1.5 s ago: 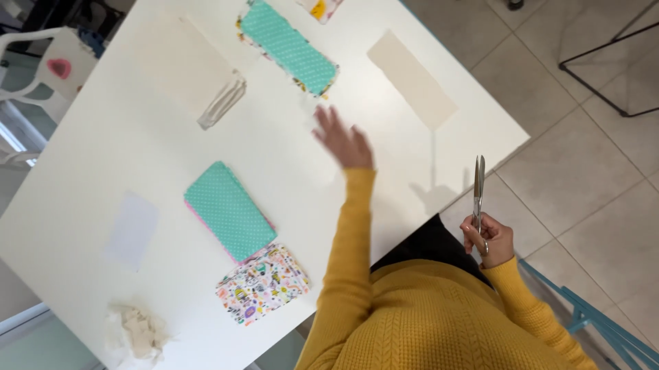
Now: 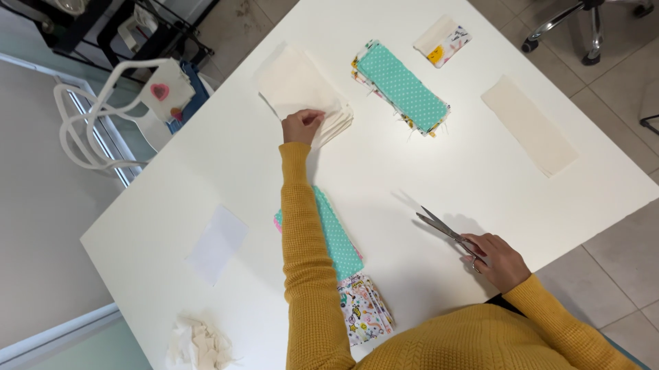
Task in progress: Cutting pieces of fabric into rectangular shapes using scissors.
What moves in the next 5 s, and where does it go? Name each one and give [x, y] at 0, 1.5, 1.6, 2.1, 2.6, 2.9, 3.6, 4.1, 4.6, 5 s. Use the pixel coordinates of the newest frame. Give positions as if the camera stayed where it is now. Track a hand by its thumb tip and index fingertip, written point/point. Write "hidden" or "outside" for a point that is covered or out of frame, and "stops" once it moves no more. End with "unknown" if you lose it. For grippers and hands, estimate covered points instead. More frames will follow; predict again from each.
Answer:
metal scissors: [451, 233] [526, 211] [546, 212] [548, 244] [547, 205] [550, 200] [542, 203] [545, 200] [585, 201] [627, 259]
cream fabric piece: [301, 90] [516, 241] [526, 241] [493, 245] [493, 229] [492, 226] [492, 226] [491, 226] [502, 227] [503, 230]
left hand: [320, 115]/[320, 113] [485, 236]/[495, 229] [472, 247]/[482, 241] [439, 257]/[444, 252] [441, 228]/[432, 232] [437, 226]/[430, 230] [436, 224]/[429, 230] [435, 224]/[429, 231] [444, 210]/[448, 207] [479, 224]/[516, 225]
right hand: [466, 260]/[466, 236] [520, 223]/[516, 213] [537, 219]/[535, 201] [547, 252]/[549, 246] [541, 225]/[563, 226] [536, 218]/[560, 218] [533, 221]/[557, 222] [532, 220]/[558, 218] [549, 219]/[576, 219] [588, 279]/[599, 261]

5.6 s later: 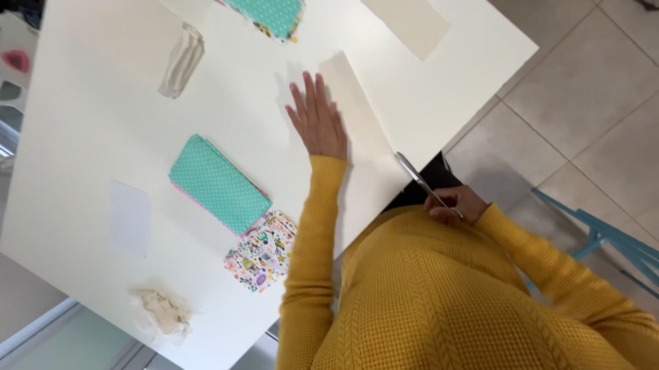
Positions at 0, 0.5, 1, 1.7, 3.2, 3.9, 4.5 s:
metal scissors: [424, 185] [413, 181] [406, 177] [406, 171] [397, 157] [393, 150] [390, 139]
cream fabric piece: [355, 108] [364, 100] [368, 101] [370, 103] [367, 111] stops
left hand: [332, 103]/[317, 75] [376, 116]/[354, 88] [378, 117]/[358, 91] [381, 123]/[363, 95] [375, 133]/[363, 105] [376, 135]/[358, 106] [377, 138]/[359, 107]
right hand: [430, 213]/[428, 210] [428, 201]/[410, 208] [419, 196]/[403, 203] [418, 189]/[400, 198] [401, 172]/[390, 186] [395, 164]/[390, 178] [390, 152]/[388, 167]

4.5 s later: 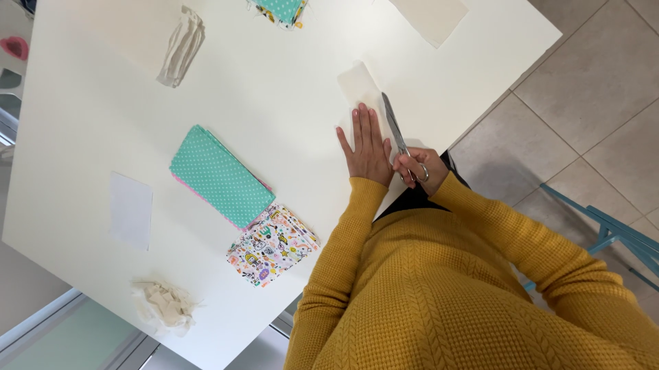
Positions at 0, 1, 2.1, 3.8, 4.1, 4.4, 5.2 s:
metal scissors: [401, 143] [392, 109] [405, 75] hidden [447, 56] [346, 112] [363, 126]
cream fabric piece: [375, 118] [372, 107] [373, 99] outside stops
cream fabric piece: [139, 31] [139, 31] [139, 31] outside [136, 25] [307, 127] [301, 170]
left hand: [387, 141]/[368, 110] [387, 138]/[370, 108] [360, 79]/[353, 74] [156, 27]/[153, 22] [198, 53]/[197, 35] [291, 121]/[291, 112] [283, 151]/[279, 143]
right hand: [400, 155]/[398, 170] [390, 122]/[392, 138] [376, 111]/[388, 85] unknown

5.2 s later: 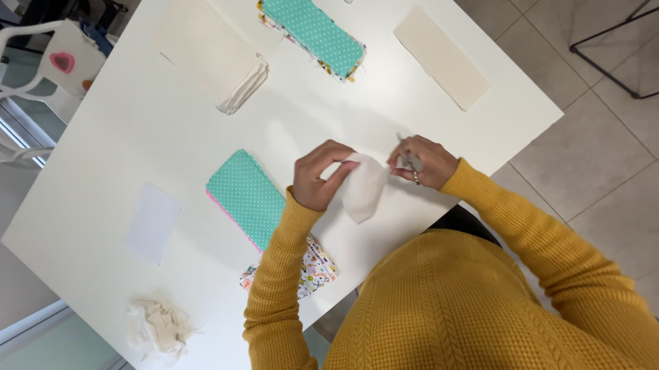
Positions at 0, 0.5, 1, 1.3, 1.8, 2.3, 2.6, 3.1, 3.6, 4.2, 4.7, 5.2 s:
metal scissors: [408, 159] [406, 166] [442, 181] [398, 210] [409, 206] [448, 131] [434, 127] [432, 125] [431, 124] [397, 93] [461, 216] [439, 232]
cream fabric piece: [364, 185] [368, 173] [384, 160] [397, 162] [387, 164] [384, 154] [383, 156] [383, 154] [383, 154] [404, 162] [402, 158] [404, 139]
left hand: [355, 165]/[355, 157] [350, 176]/[365, 169] [351, 184]/[363, 182] [361, 191]/[370, 185] [346, 194]/[359, 180] [343, 170]/[340, 170] [341, 160]/[335, 161] [342, 154]/[331, 160] [342, 154]/[326, 158] [389, 202]/[372, 210] [405, 169]/[407, 133] [364, 140]/[363, 121]
right hand: [394, 176]/[396, 160] [390, 175]/[392, 157] [426, 171]/[440, 165] [393, 205]/[393, 195] [421, 195]/[422, 190] [435, 151]/[447, 147] [430, 148]/[442, 140] [430, 148]/[443, 140] [430, 149]/[443, 137] [407, 124]/[421, 97] [456, 241]/[455, 235] [443, 258]/[441, 257]

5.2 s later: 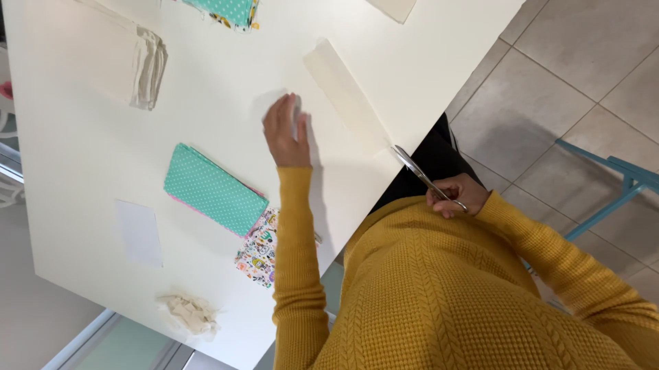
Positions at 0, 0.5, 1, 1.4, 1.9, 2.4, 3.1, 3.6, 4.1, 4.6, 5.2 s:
metal scissors: [424, 179] [410, 166] [417, 180] [407, 186] [404, 180] [402, 179] [407, 173] [404, 169] [403, 168] [402, 167] [401, 162]
cream fabric piece: [348, 95] [345, 97] [348, 93] [345, 91] [341, 94] [341, 93] [345, 95] [347, 103] [348, 107] [351, 114] [355, 120]
left hand: [305, 111]/[295, 91] [322, 77]/[313, 60] [360, 100]/[338, 71] [353, 142]/[360, 127] [366, 152]/[363, 148] [367, 148]/[363, 144] [373, 149]/[364, 137] [379, 151]/[353, 112] [379, 155]/[354, 116] [383, 162]/[356, 123] [385, 169]/[359, 128]
right hand: [431, 207]/[431, 204] [415, 192]/[418, 193] [426, 206]/[421, 207] [413, 207]/[410, 210] [411, 206]/[410, 208] [408, 205]/[410, 207] [413, 197]/[406, 200] [415, 191]/[405, 197] [422, 188]/[405, 198] [409, 191]/[407, 197] [401, 182]/[403, 191]

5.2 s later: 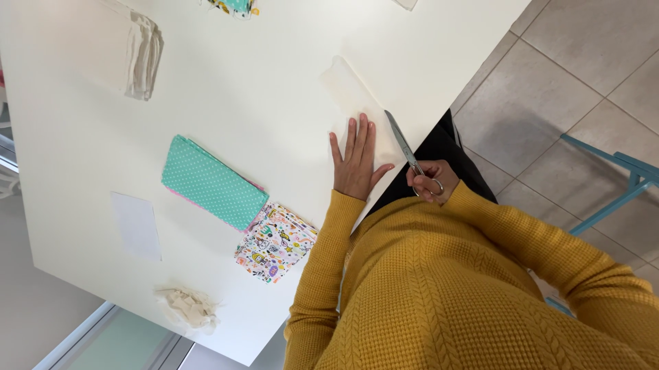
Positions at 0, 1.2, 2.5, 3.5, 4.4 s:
metal scissors: [411, 157] [399, 135] [414, 70] outside outside
cream fabric piece: [364, 115] [370, 120] [368, 129] outside outside
left hand: [394, 165]/[367, 123] [395, 171]/[370, 128] [355, 106]/[329, 82] outside [108, 59]/[107, 57]
right hand: [411, 179]/[413, 187] [399, 155]/[402, 165] [394, 108]/[402, 103] [390, 15]/outside [469, 8]/[493, 7]

